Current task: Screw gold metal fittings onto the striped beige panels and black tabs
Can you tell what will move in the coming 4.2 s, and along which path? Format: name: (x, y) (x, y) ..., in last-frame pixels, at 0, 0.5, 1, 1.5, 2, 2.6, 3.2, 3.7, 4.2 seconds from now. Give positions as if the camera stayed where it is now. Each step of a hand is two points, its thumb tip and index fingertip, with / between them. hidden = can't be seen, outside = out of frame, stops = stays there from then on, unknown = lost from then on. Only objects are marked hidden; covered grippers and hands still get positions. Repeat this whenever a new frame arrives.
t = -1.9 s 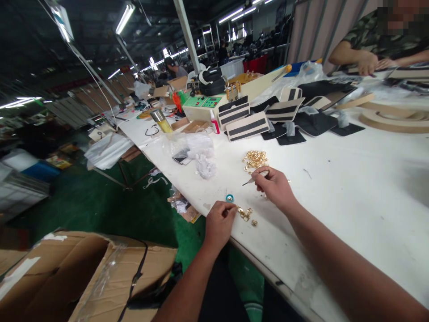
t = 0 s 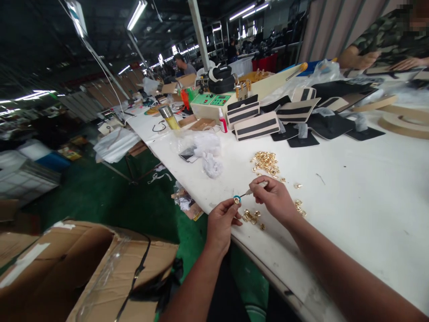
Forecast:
small screwdriver: (251, 191) (249, 194) (249, 194) (256, 190) (286, 167) (286, 167) (249, 194) (248, 194) (248, 191)
gold metal fitting: hidden hidden hidden hidden hidden hidden (260, 222) (263, 220) (252, 213)
left hand: (240, 204)/(238, 202) (241, 204)/(239, 201) (241, 203)/(239, 202) (248, 207)/(245, 205) (264, 213)/(263, 218) (277, 199)/(278, 201) (258, 222)/(261, 221) (264, 220)/(265, 218) (255, 216)/(253, 209)
right hand: (251, 185)/(253, 190) (249, 189)/(249, 193) (246, 190)/(249, 195) (253, 181)/(256, 191) (287, 155)/(289, 171) (288, 155)/(288, 169) (246, 192)/(246, 194) (244, 193)/(244, 194) (247, 188)/(248, 191)

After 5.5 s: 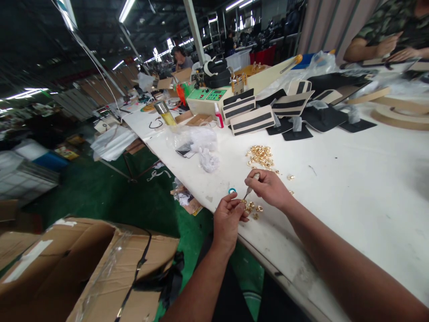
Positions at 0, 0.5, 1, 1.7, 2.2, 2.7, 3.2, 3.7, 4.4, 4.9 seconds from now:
small screwdriver: (249, 189) (258, 183) (276, 164) (275, 164) (256, 191) (258, 200) (259, 200) (261, 199) (317, 176) (319, 176)
gold metal fitting: hidden hidden hidden (265, 195) (240, 203) (246, 206) (246, 206) (249, 207) hidden hidden
left hand: (245, 203)/(236, 195) (252, 207)/(245, 200) (266, 199)/(268, 193) (266, 198)/(265, 195) (243, 206)/(241, 201) (247, 208)/(246, 205) (247, 207)/(246, 204) (249, 210)/(249, 208) (270, 197)/(273, 191) (283, 190)/(285, 192)
right hand: (246, 181)/(250, 188) (253, 175)/(257, 182) (276, 156)/(279, 162) (272, 156)/(276, 164) (254, 190)/(255, 187) (258, 196)/(259, 201) (256, 197)/(258, 200) (257, 193)/(263, 206) (324, 166)/(320, 179) (326, 165)/(321, 179)

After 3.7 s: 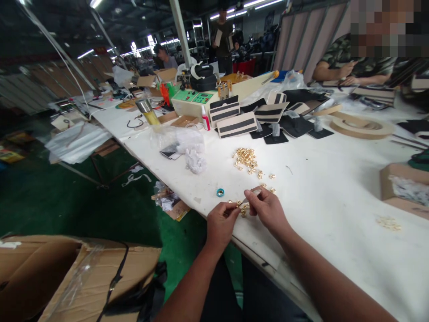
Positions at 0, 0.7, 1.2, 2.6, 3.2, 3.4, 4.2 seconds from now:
small screwdriver: (249, 197) (295, 174) (296, 174) (231, 189) (243, 187) (245, 192) (243, 194)
left hand: (239, 208)/(238, 207) (257, 195)/(259, 190) (268, 188)/(269, 190) (231, 203)/(231, 203) (229, 199)/(228, 198) stops
right hand: (246, 191)/(251, 203) (300, 165)/(297, 176) (301, 164)/(298, 176) (227, 189)/(228, 189) (241, 183)/(241, 186) (245, 185)/(245, 192) (242, 187)/(243, 194)

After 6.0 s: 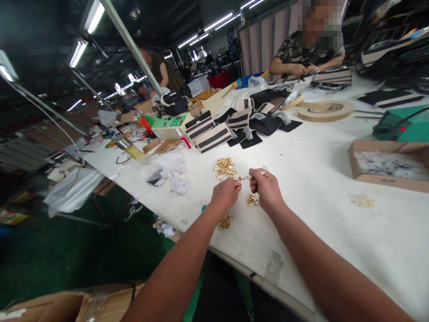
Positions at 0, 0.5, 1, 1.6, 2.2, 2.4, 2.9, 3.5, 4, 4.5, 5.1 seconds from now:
small screwdriver: (249, 177) (228, 196) (221, 205) (218, 207) (218, 209) (220, 206) (248, 179) (249, 177) (251, 179) (212, 202) (211, 205)
gold metal fitting: (239, 182) (212, 214) (206, 217) (208, 217) (210, 219) (213, 219) hidden hidden hidden hidden hidden
gold metal fitting: hidden hidden hidden hidden hidden hidden hidden hidden (251, 193) (191, 212) (195, 211)
left hand: (239, 188)/(242, 191) (212, 214)/(214, 213) (207, 217)/(207, 215) (205, 217)/(207, 219) (210, 218)/(209, 220) (212, 220)/(212, 221) (236, 220)/(237, 220) (253, 199)/(251, 200) (250, 195)/(252, 197) (187, 211)/(194, 209) (197, 212)/(197, 209)
right hand: (249, 169)/(253, 176) (225, 189)/(230, 196) (218, 197)/(223, 203) (215, 200)/(220, 207) (212, 202)/(221, 210) (217, 195)/(224, 205) (248, 169)/(250, 176) (251, 167)/(254, 175) (251, 169)/(255, 175) (207, 203)/(213, 202) (205, 206)/(209, 209)

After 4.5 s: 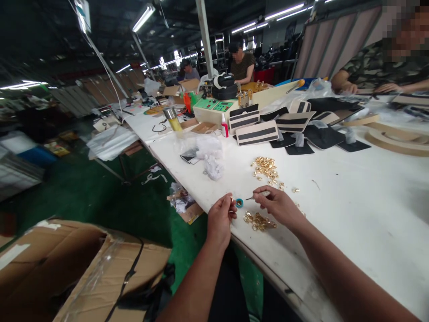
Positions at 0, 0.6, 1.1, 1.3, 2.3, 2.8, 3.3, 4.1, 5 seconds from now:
small screwdriver: (257, 196) (252, 198) (258, 192) (258, 193) (255, 197) (260, 195) (302, 171) (299, 169) (273, 213)
gold metal fitting: (232, 198) (235, 198) (238, 200) (238, 200) (242, 203) (246, 206) (260, 214) hidden hidden
gold metal fitting: hidden hidden hidden hidden hidden hidden hidden (277, 206) (255, 216)
left hand: (232, 195)/(233, 195) (240, 199)/(235, 197) (241, 202)/(237, 198) (242, 202)/(238, 199) (244, 204)/(242, 202) (246, 208)/(246, 205) (264, 216)/(266, 214) (286, 205)/(286, 206) (259, 220)/(256, 214)
right hand: (254, 195)/(255, 196) (246, 197)/(247, 201) (256, 187)/(257, 193) (256, 186)/(258, 193) (252, 192)/(254, 197) (258, 188)/(261, 195) (299, 164)/(299, 169) (300, 163)/(300, 170) (270, 207)/(272, 214)

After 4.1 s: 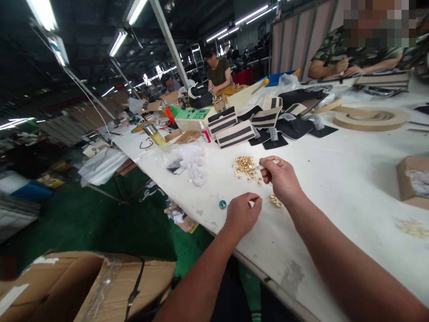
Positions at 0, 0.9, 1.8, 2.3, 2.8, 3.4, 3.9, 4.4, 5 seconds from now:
small screwdriver: (261, 166) (245, 211) (244, 213) (249, 207) (278, 188) (299, 179) (290, 186) (259, 198) (228, 201)
gold metal fitting: (253, 203) (233, 216) (234, 218) (234, 219) (245, 221) hidden hidden hidden hidden
left hand: (259, 201)/(261, 202) (236, 219)/(235, 214) (235, 221)/(237, 216) (234, 221)/(237, 220) (244, 224)/(248, 225) (275, 195)/(275, 197) (273, 198)/(276, 200) (216, 202)/(217, 202) (210, 200)/(209, 197)
right hand: (260, 161)/(263, 167) (240, 206)/(246, 212) (238, 208)/(245, 215) (243, 204)/(246, 214) (278, 175)/(278, 190) (302, 167)/(298, 177) (293, 175)/(292, 182) (258, 189)/(260, 197) (223, 204)/(225, 202)

